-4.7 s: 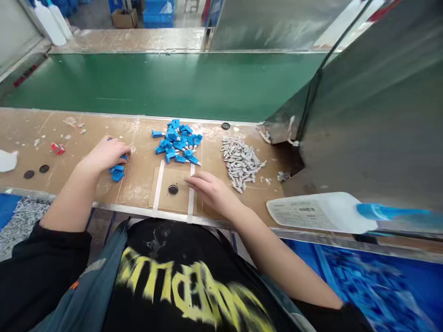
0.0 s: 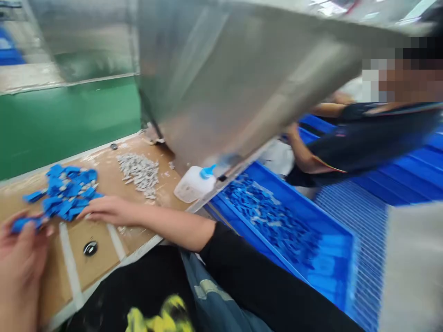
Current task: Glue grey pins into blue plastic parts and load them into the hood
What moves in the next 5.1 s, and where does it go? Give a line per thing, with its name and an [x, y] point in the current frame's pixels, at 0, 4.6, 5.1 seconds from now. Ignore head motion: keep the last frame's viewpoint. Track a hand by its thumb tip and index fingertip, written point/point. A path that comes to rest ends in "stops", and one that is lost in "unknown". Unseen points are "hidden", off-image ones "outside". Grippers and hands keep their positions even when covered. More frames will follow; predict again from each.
blue plastic part: [26, 224] hidden [40, 228]
right hand: [89, 219]/[82, 221] [82, 225]/[80, 224] [88, 211]/[83, 214]

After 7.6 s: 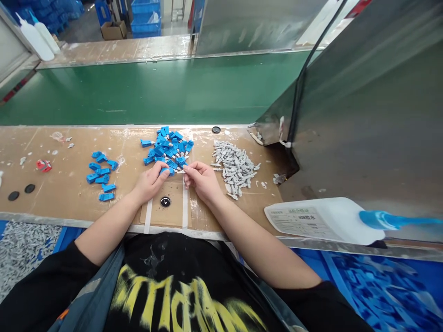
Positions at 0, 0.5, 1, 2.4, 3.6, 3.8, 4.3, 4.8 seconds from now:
grey pin: [181, 172] [177, 169] [168, 174] [167, 174] hidden hidden hidden hidden
blue plastic part: hidden hidden hidden hidden hidden hidden [141, 148] [154, 152]
grey pin: hidden hidden hidden hidden hidden hidden [206, 156] [172, 182]
left hand: [168, 171]/[168, 170] [170, 171]/[167, 170] [162, 165]/[159, 175] [162, 164]/[159, 176] [115, 166]/[109, 167] [115, 166]/[110, 169] [146, 156]/[142, 144] [151, 152]/[152, 144]
right hand: [183, 166]/[187, 173] [178, 165]/[178, 173] [170, 177]/[170, 179] [170, 178]/[169, 181] [214, 164]/[215, 163] [214, 164]/[217, 164] [205, 160]/[205, 161] [175, 182]/[168, 179]

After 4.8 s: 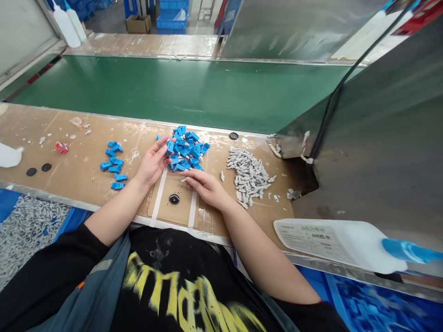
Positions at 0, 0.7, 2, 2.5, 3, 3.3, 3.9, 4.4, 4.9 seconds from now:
blue plastic part: [170, 147] [176, 155] [183, 171] [185, 172] [155, 141] [156, 140] hidden hidden hidden
grey pin: [184, 179] [174, 196] [192, 171] [191, 173] hidden hidden hidden hidden hidden
blue plastic part: [121, 177] [121, 177] [121, 177] [121, 177] [122, 176] [122, 175] [122, 173] [174, 167] [174, 169]
grey pin: hidden hidden hidden hidden hidden hidden [190, 185] [182, 190] [177, 200]
left hand: [168, 146]/[170, 139] [184, 158]/[181, 149] [187, 174]/[187, 169] [188, 176]/[187, 171] [161, 147]/[158, 143] [156, 144]/[155, 138] [128, 176]/[123, 177] [186, 169]/[179, 164] [186, 173]/[180, 167]
right hand: [188, 180]/[180, 175] [179, 200]/[172, 201] [194, 174]/[190, 173] [192, 175]/[189, 176] [222, 166]/[226, 169] [218, 170]/[222, 173] [191, 181]/[189, 185] [184, 189]/[182, 189] [178, 201]/[175, 200]

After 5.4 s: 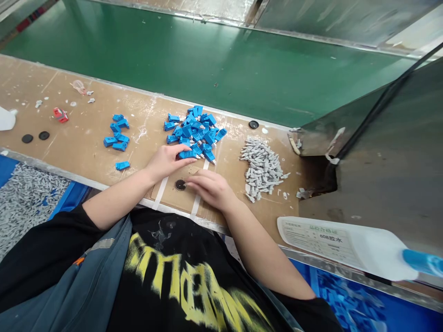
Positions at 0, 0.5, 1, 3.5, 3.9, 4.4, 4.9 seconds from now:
grey pin: [185, 184] [202, 163] [201, 160] hidden hidden hidden hidden
blue plastic part: [123, 165] [123, 165] [123, 165] [170, 135] [174, 141] [182, 144] [187, 152]
grey pin: hidden hidden hidden hidden [199, 166] [183, 184] [207, 163]
left hand: [197, 160]/[192, 153] [197, 169]/[195, 162] [195, 164]/[194, 157] [189, 142]/[186, 134] [188, 145]/[181, 137] [192, 149]/[186, 142] [197, 158]/[193, 149]
right hand: [190, 183]/[185, 182] [206, 161]/[201, 163] [204, 163]/[198, 161] [209, 155]/[201, 145] [202, 167]/[198, 166] [187, 186]/[181, 185] [210, 163]/[205, 164]

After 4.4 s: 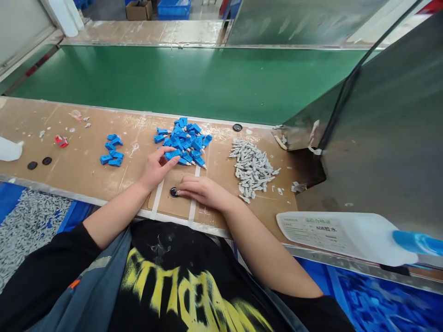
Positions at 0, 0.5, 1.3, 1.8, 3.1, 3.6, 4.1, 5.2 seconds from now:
blue plastic part: [172, 155] [178, 161] [178, 169] [177, 168] hidden hidden hidden hidden
grey pin: [176, 192] [195, 170] [188, 170] [188, 169] hidden hidden hidden hidden
handful of blue plastic parts: [112, 159] [112, 159] [112, 159] [112, 159] [121, 157] [156, 151] [161, 152] [176, 167]
grey pin: hidden hidden hidden hidden [216, 158] [182, 179] [177, 187] [197, 167]
left hand: [179, 158]/[175, 152] [185, 166]/[182, 158] [185, 175]/[184, 167] [186, 175]/[184, 166] [124, 145]/[127, 148] [164, 141]/[161, 137] [172, 145]/[171, 143] [182, 168]/[183, 162]
right hand: [180, 194]/[175, 194] [197, 169]/[193, 171] [196, 172]/[189, 170] [194, 170]/[186, 167] [217, 151]/[213, 154] [187, 180]/[182, 178] [185, 192]/[177, 191] [200, 168]/[201, 168]

